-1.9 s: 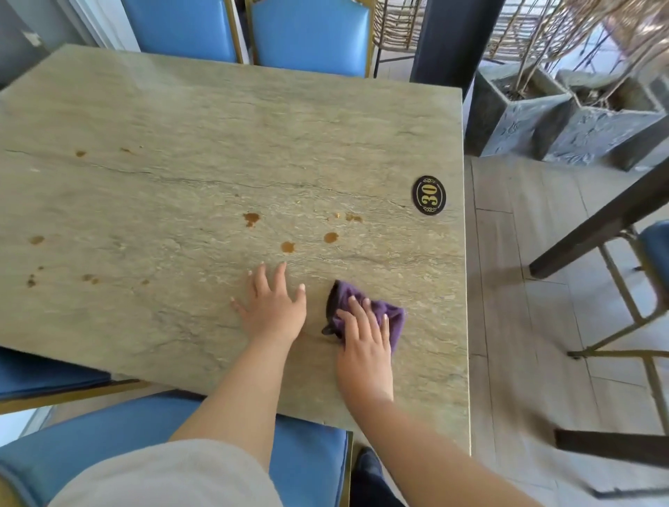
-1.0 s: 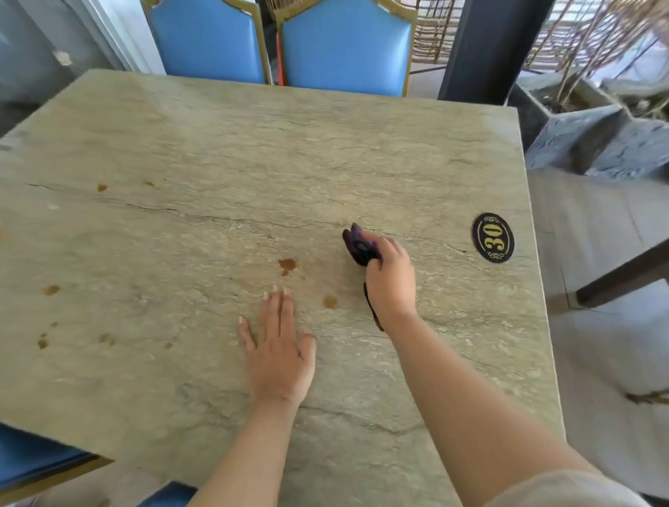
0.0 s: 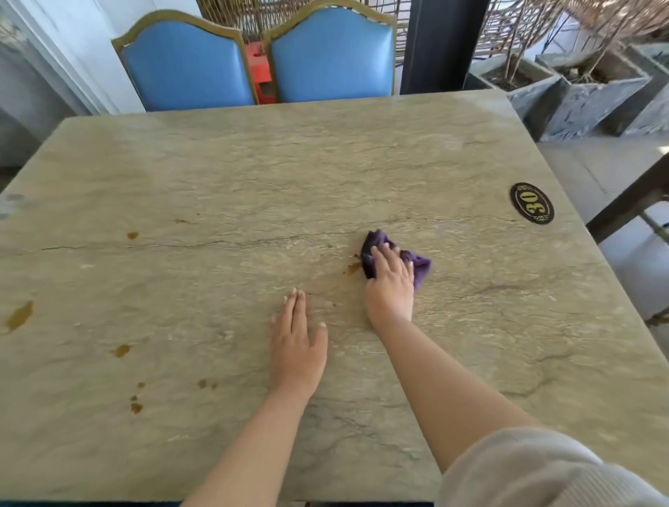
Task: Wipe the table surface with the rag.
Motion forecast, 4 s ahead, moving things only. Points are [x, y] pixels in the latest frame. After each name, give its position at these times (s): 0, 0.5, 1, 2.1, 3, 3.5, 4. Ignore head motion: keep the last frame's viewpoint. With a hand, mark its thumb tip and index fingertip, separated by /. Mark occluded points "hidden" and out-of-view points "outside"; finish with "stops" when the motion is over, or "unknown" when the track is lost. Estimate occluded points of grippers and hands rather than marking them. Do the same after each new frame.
purple rag with black trim: [391, 260] [391, 279] [412, 293] [376, 213] [314, 232] [308, 221] [261, 183]
left hand: [317, 318]/[297, 287] [273, 319]/[277, 286] [298, 274]/[305, 251] [257, 233]/[266, 217] [223, 260]/[228, 237] [190, 255]/[189, 238] [172, 265]/[165, 243]
right hand: [377, 277]/[378, 243] [378, 301]/[376, 268] [381, 290]/[413, 270] [366, 218]/[373, 194] [314, 247]/[293, 231] [287, 236]/[290, 207] [245, 193]/[247, 170]

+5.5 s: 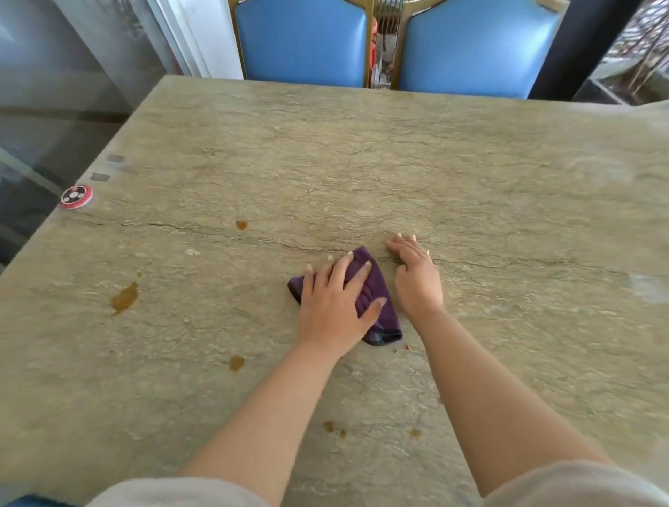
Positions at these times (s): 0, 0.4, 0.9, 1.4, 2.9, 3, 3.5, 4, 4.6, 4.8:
purple rag with black trim: [350, 296] [312, 233] [277, 255] [244, 296] [143, 243] [133, 223] [102, 296] [123, 229] [74, 269] outside
left hand: [380, 299]/[364, 266] [333, 235]/[325, 213] [278, 257]/[287, 240] [247, 304]/[274, 298] [144, 254]/[164, 232] [144, 228]/[154, 206] [87, 305]/[97, 267] [14, 330]/[16, 297] outside outside
right hand: [406, 268]/[388, 242] [404, 263]/[389, 235] [343, 286]/[342, 263] [285, 325]/[302, 290] [199, 261]/[216, 236] [180, 270]/[194, 240] [135, 285]/[144, 256] [79, 245]/[109, 213] [54, 294]/[53, 261] outside

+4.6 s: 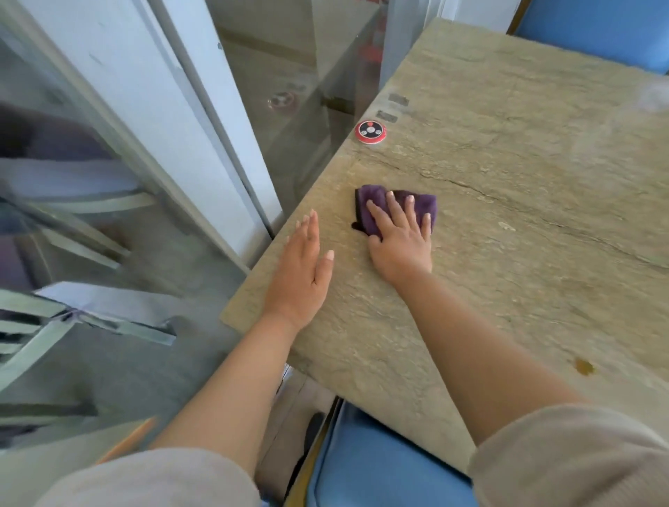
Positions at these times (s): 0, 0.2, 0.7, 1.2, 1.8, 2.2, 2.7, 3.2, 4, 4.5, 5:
purple rag with black trim: [395, 212] [323, 282] [317, 329] [470, 288] [515, 342] [596, 276] [485, 395] [569, 467] outside outside [625, 488]
left hand: [328, 250]/[311, 212] [299, 294]/[275, 257] [285, 272]/[260, 248] [380, 286]/[362, 256] [464, 282]/[452, 255] [486, 299]/[471, 258] [493, 299]/[488, 280] [605, 377]/[594, 349] [644, 373]/[640, 321] [652, 374]/[643, 337] [651, 363]/[647, 331]
right hand: [372, 231]/[371, 197] [333, 318]/[302, 296] [310, 379]/[285, 349] [431, 310]/[443, 270] [474, 358]/[488, 315] [559, 284]/[577, 253] [478, 436]/[465, 383] outside/[535, 446] [666, 382]/outside [636, 473]/[632, 418] outside/[599, 474]

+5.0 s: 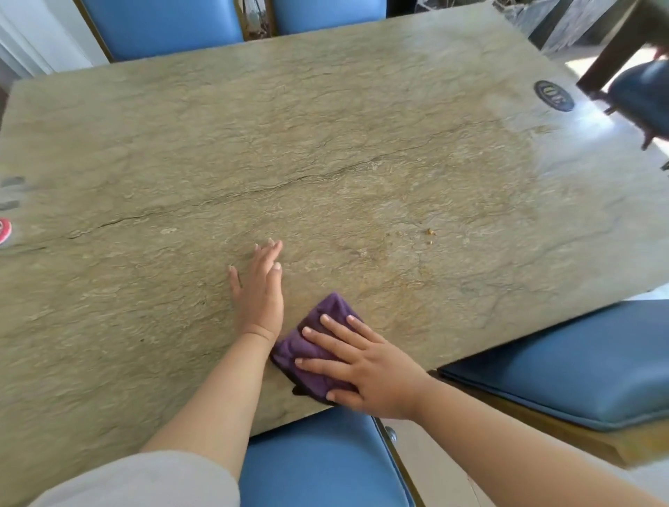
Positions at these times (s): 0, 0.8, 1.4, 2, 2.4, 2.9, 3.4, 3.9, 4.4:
purple rag with black trim: [321, 349] [344, 232] [398, 250] [433, 208] [415, 205] [418, 280] [389, 290] [416, 217] [376, 226]
left hand: [273, 265]/[281, 239] [365, 235]/[344, 209] [398, 268]/[414, 243] [428, 218]/[440, 206] [401, 217]/[426, 206] [397, 286]/[440, 278] [348, 271]/[345, 242] [350, 271]/[347, 236] [285, 264]/[282, 240]
right hand: [327, 389]/[301, 356] [448, 231]/[440, 211] [484, 239]/[506, 222] [494, 242]/[507, 222] [496, 243]/[507, 224] [491, 245]/[503, 226] [400, 286]/[383, 270] [413, 230]/[402, 201] [375, 242]/[363, 207]

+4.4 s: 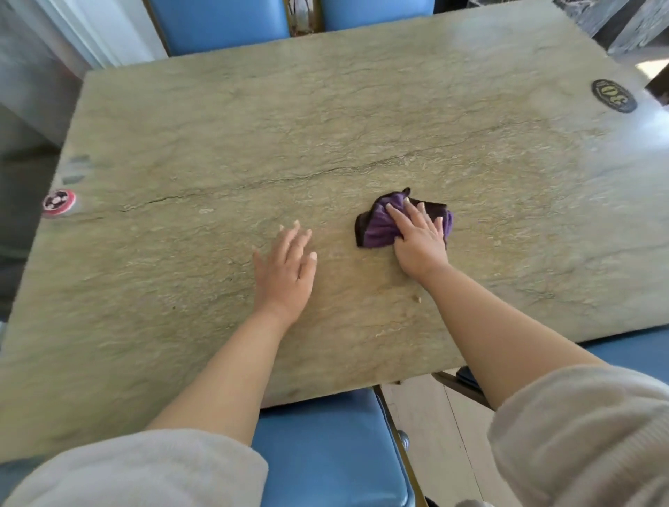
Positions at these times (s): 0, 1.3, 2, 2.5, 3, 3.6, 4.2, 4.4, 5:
purple rag with black trim: [401, 221] [423, 247] [443, 332] [406, 335] [448, 292] [441, 253] [444, 246] [433, 281] [452, 291]
left hand: [307, 250]/[307, 227] [358, 278]/[350, 244] [359, 279]/[350, 245] [356, 276]/[351, 247] [388, 258]/[388, 231] [387, 255]/[390, 225] [392, 269]/[388, 237] [387, 267]/[387, 237] [383, 266]/[387, 239]
right hand: [400, 236]/[390, 201] [435, 266]/[405, 241] [473, 324]/[439, 306] [411, 348]/[396, 320] [429, 304]/[438, 271] [429, 271]/[419, 241] [443, 260]/[428, 233] [444, 294]/[416, 271] [464, 309]/[434, 279]

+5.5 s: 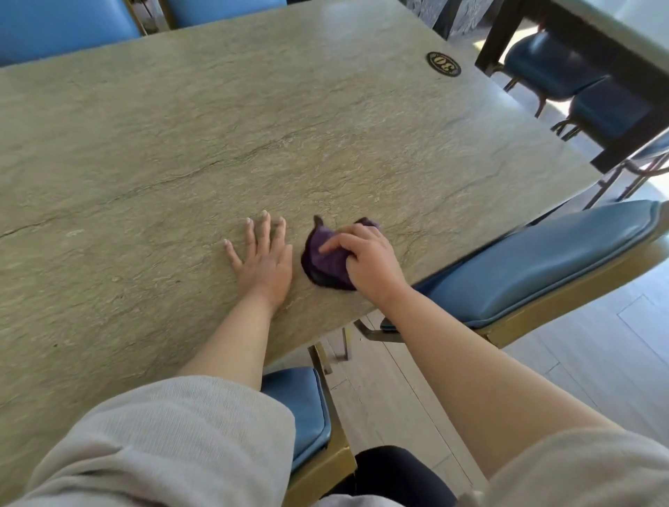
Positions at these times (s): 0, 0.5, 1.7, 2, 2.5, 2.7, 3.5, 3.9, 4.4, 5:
purple rag with black trim: [339, 253] [346, 193] [423, 207] [395, 155] [421, 154] [443, 175] [414, 226] [413, 219] [353, 241] [360, 257]
left hand: [283, 243]/[279, 216] [293, 242]/[277, 212] [448, 219]/[437, 189] [425, 158]/[405, 138] [449, 160]/[432, 141] [469, 182]/[455, 161] [421, 247]/[418, 210] [310, 252]/[294, 222] [307, 238]/[297, 221] [306, 249]/[295, 230]
right hand: [351, 255]/[322, 248] [333, 208]/[332, 180] [460, 164]/[447, 142] [469, 166]/[459, 136] [480, 168]/[467, 138] [482, 167]/[469, 138] [436, 191]/[433, 191] [390, 222]/[389, 201] [355, 267]/[322, 234] [363, 286]/[332, 253]

